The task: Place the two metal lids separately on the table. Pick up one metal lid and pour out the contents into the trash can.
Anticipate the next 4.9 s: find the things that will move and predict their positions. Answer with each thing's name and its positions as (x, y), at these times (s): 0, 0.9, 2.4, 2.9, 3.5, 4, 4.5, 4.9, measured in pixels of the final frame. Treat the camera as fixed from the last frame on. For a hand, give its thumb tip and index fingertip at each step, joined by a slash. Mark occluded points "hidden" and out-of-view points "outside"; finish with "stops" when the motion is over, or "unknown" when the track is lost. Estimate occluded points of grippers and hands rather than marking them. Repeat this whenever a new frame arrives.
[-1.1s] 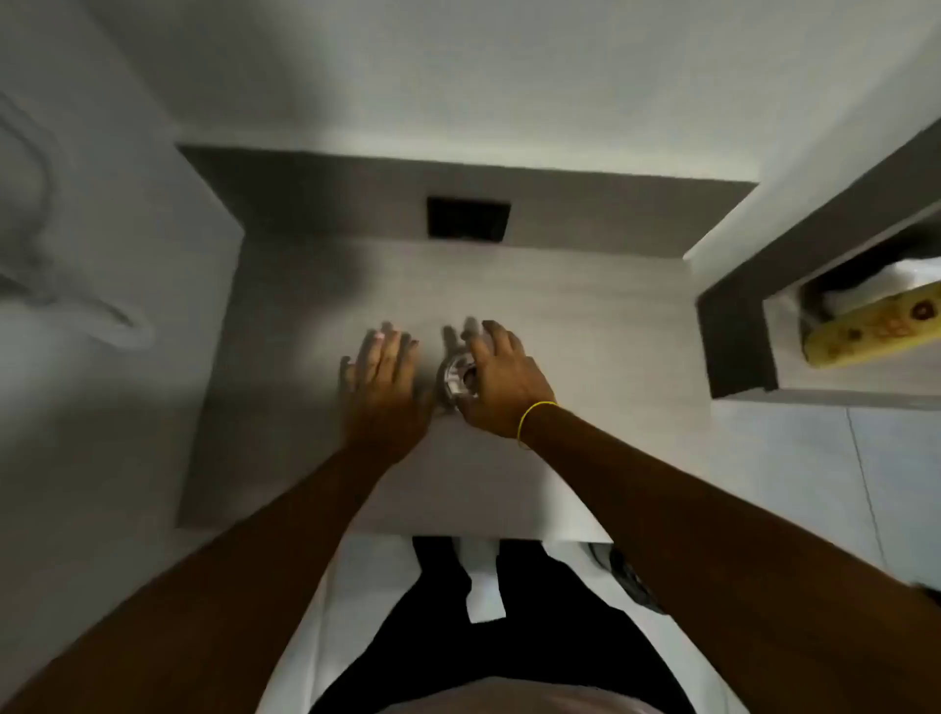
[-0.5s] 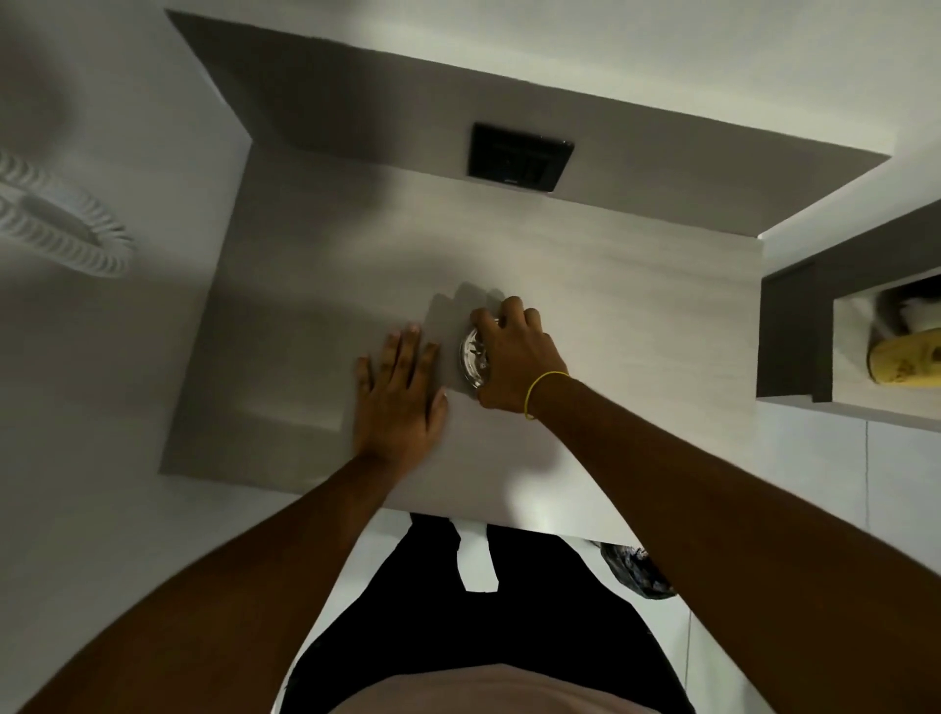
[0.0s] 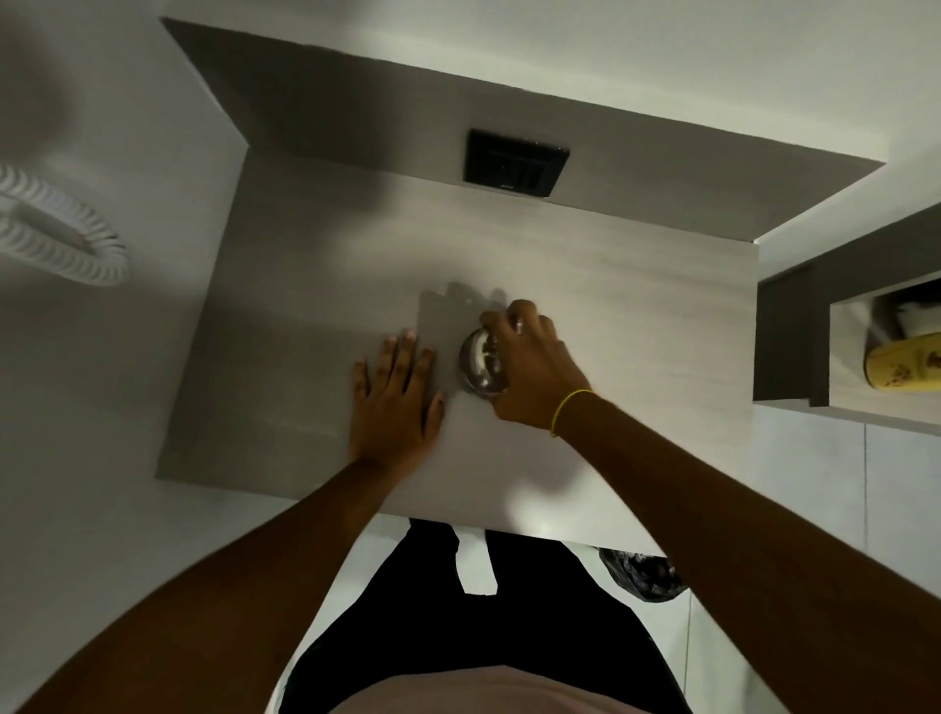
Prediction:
metal ashtray lid with center hole: (507, 353) (583, 371) (591, 372) stops
round metal ashtray bowl: (485, 365) (485, 365) (779, 502) (756, 580) hidden hidden (706, 566) (786, 584)
left hand: (438, 394)/(422, 347) (435, 392)/(421, 347) (719, 564)/(765, 556) (677, 550)/(728, 541) (688, 556)/(734, 542) (687, 558)/(731, 545) (681, 559)/(729, 550) (676, 563)/(763, 560)
right hand: (494, 406)/(489, 321) (563, 406)/(593, 334) (811, 539)/(845, 510) (762, 595)/(816, 574) (687, 565)/(681, 522) (686, 554)/(680, 526) (710, 577)/(735, 571) (806, 617)/(811, 601)

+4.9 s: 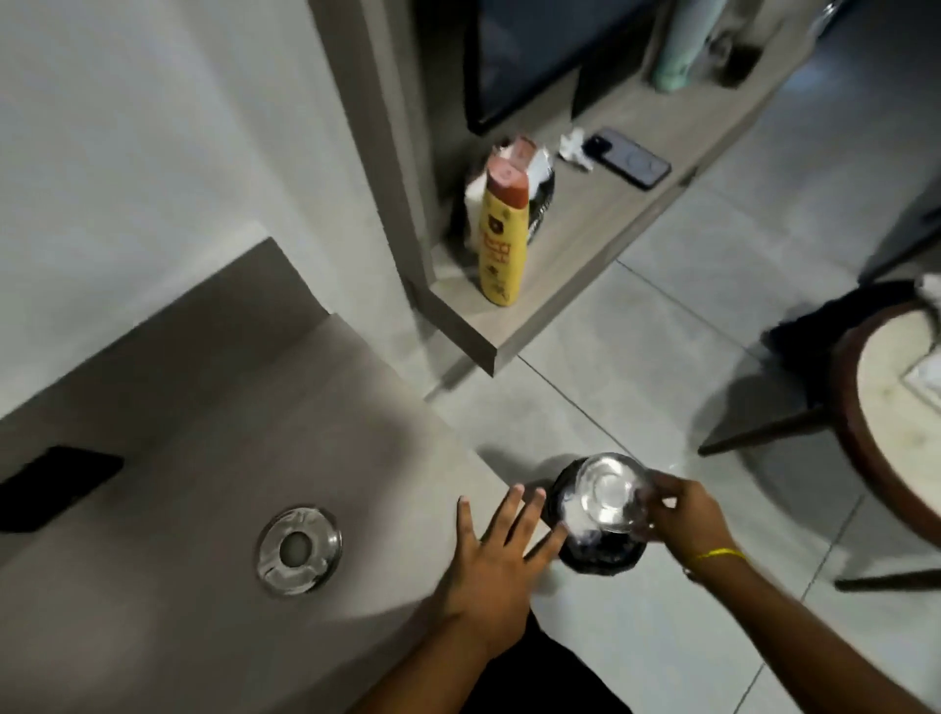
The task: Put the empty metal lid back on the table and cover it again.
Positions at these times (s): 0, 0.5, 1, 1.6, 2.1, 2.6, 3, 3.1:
metal ashtray lid with center hole: (297, 549) (297, 549) (297, 549) (297, 549) (293, 557) (218, 600) (202, 640) (202, 638)
round metal ashtray bowl: (613, 492) (292, 582) (197, 636) (200, 642) (200, 642) (200, 642) hidden hidden
right hand: (641, 504)/(635, 486) (326, 561)/(319, 550) (228, 588)/(217, 572) (222, 595)/(232, 573) (282, 626)/(243, 550) (186, 690)/(167, 590) outside/(154, 632) outside/(157, 638)

